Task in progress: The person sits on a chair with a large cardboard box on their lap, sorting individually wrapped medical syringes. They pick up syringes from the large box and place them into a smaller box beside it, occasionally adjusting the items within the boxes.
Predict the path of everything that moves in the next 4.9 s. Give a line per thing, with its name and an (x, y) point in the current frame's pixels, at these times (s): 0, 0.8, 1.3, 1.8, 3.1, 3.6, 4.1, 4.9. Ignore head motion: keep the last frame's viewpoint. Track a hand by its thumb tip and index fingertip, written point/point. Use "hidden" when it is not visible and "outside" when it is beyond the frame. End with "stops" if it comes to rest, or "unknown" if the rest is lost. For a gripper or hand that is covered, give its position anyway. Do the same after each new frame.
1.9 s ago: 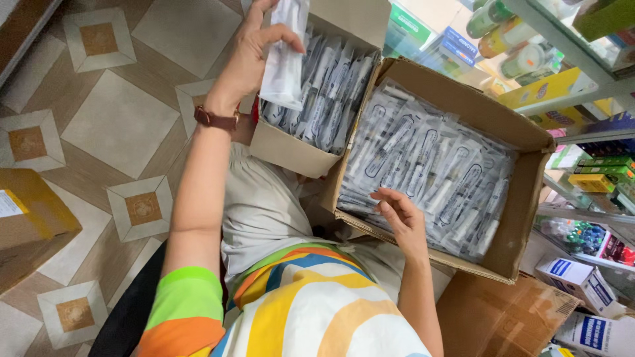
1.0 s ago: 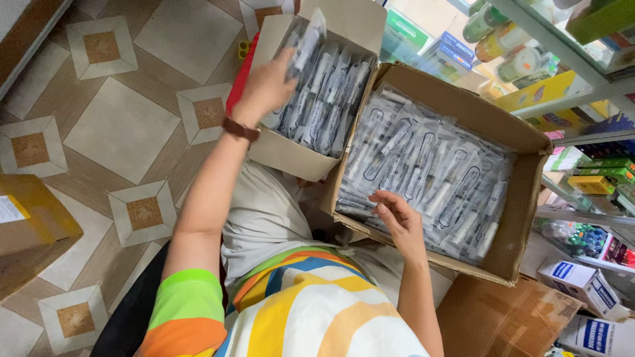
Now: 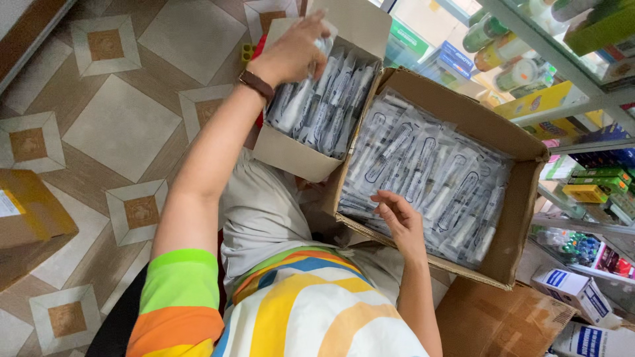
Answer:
wrapped syringe: (389, 154) (389, 154) (389, 154) (389, 154) (389, 154) (389, 154) (389, 154) (416, 166)
left hand: (308, 73)/(313, 78) (313, 93)/(307, 61) (296, 108)/(295, 82) (295, 106)/(298, 92) (368, 185)/(375, 178) (367, 183)/(373, 177) (365, 185)/(369, 179) (387, 190)/(388, 161)
right hand: (382, 206)/(380, 193) (381, 205)/(379, 192) (381, 205)/(378, 191) (380, 202)/(377, 190) (401, 167)/(402, 148) (391, 150)/(386, 144) (397, 148)/(391, 140) (413, 169)/(404, 162)

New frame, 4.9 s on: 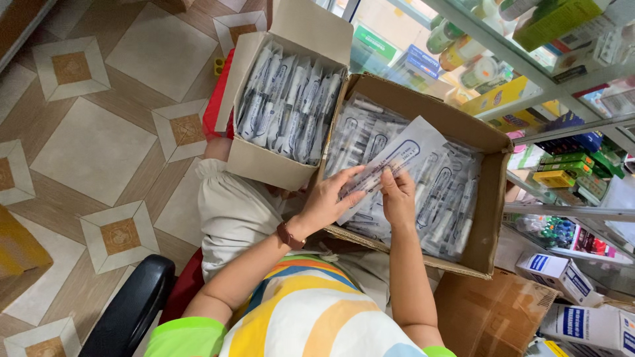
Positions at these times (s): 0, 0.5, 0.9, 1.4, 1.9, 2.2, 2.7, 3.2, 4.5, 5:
wrapped syringe: (390, 169) (388, 173) (398, 169) (390, 167) (387, 178) (385, 179) (221, 145) (243, 155) hidden hidden
left hand: (364, 195)/(361, 167) (363, 202)/(364, 177) (360, 204)/(365, 188) (361, 199)/(364, 191) (366, 204)/(363, 200) (367, 204)/(366, 195) (252, 132)/(253, 127) (258, 149)/(259, 154) (263, 108)/(273, 89) (262, 139)/(278, 118)
right hand: (388, 171)/(379, 166) (398, 167)/(383, 163) (404, 166)/(389, 163) (390, 167)/(378, 163) (400, 164)/(380, 165) (406, 170)/(382, 170) (391, 171)/(373, 167) (389, 170)/(372, 168) (374, 171)/(365, 169) (368, 173)/(364, 169)

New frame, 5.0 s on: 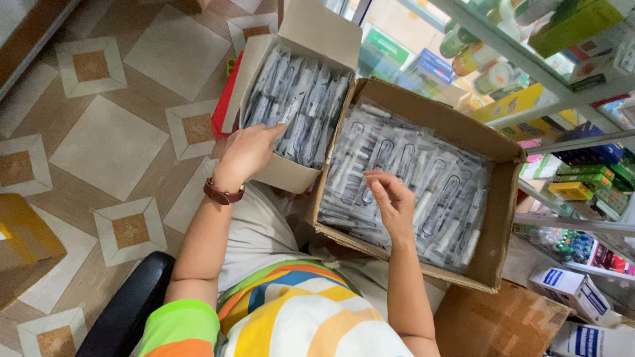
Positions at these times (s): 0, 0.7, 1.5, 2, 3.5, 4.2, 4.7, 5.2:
wrapped syringe: (346, 156) (346, 156) (346, 156) (346, 156) (346, 156) (347, 151) (352, 146) (387, 140)
left hand: (269, 144)/(285, 124) (281, 109)/(285, 91) (262, 137)/(273, 126) (277, 124)/(274, 120) (338, 180)/(341, 152) (339, 176)/(343, 159) (343, 177)/(344, 155) (356, 182)/(353, 161)
right hand: (375, 182)/(370, 178) (368, 182)/(366, 178) (364, 182)/(365, 178) (360, 184)/(360, 179) (347, 175)/(350, 160) (343, 169)/(342, 159) (353, 164)/(354, 159) (363, 165)/(366, 155)

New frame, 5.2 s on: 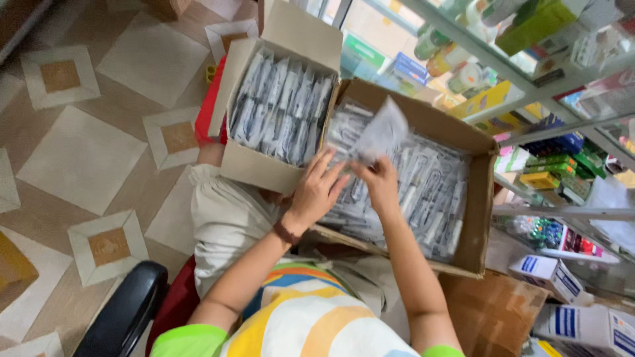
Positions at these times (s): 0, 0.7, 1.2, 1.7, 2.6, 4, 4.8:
wrapped syringe: (377, 139) (342, 183) (308, 154) (257, 116) (300, 130) (314, 134) (319, 117)
left hand: (349, 180)/(345, 160) (342, 174)/(351, 169) (310, 153)/(316, 145) (262, 114)/(264, 102) (305, 146)/(310, 135) (299, 150)/(312, 149) (310, 121)/(327, 114)
right hand: (355, 163)/(358, 153) (354, 184)/(348, 171) (370, 172)/(364, 167) (363, 172)/(356, 166) (363, 178)/(355, 170) stops

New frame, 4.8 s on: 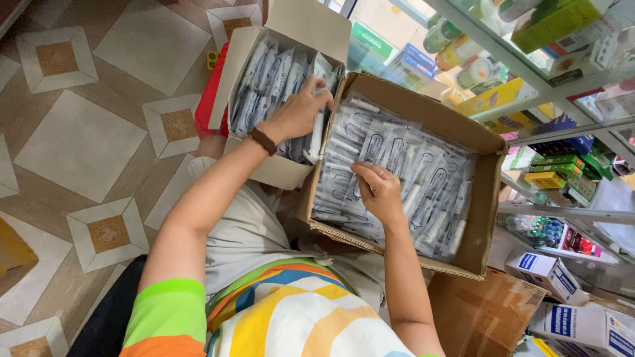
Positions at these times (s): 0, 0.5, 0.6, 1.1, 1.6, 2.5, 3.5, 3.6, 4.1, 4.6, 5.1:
wrapped syringe: (319, 109) (319, 110) (319, 108) (315, 103) (323, 90) hidden hidden hidden hidden hidden hidden
wrapped syringe: (417, 183) (417, 183) (417, 183) (417, 183) (417, 183) (417, 183) (417, 183) (417, 183) (419, 154) (344, 166) (344, 172)
left hand: (308, 112)/(326, 106) (323, 136)/(335, 98) (323, 136)/(335, 99) (304, 124)/(332, 87) (321, 107)/(339, 84) (304, 133)/(311, 122) (359, 183)/(367, 175) (357, 184)/(365, 176) (355, 178)/(361, 170) (344, 159)/(353, 162) (350, 164)/(358, 156)
right hand: (361, 174)/(353, 167) (361, 175)/(353, 167) (361, 175)/(354, 167) (361, 173)/(353, 165) (358, 173)/(352, 165) (355, 173)/(349, 165) (396, 187)/(428, 164) (397, 187)/(429, 162) (406, 166)/(414, 159) (356, 187)/(347, 176) (362, 183)/(357, 168)

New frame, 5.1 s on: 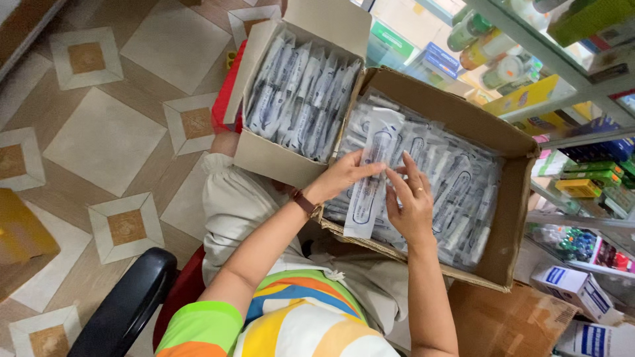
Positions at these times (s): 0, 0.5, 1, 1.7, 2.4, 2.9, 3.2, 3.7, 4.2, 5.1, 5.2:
wrapped syringe: (373, 174) (379, 178) (392, 191) (426, 173) (318, 62) (309, 39) (331, 43) (322, 73) hidden hidden hidden
left hand: (379, 166)/(387, 158) (384, 174)/(394, 160) (378, 156)/(376, 132) (385, 201)/(381, 186) (332, 108)/(329, 99) (305, 88)/(291, 77) (323, 95)/(306, 83) (305, 116)/(303, 90) (307, 125)/(311, 107) (319, 95)/(324, 84) (322, 99)/(323, 87)
right hand: (392, 186)/(387, 170) (389, 197)/(390, 173) (390, 192)/(389, 171) (419, 184)/(413, 182) (399, 199)/(404, 185) stops

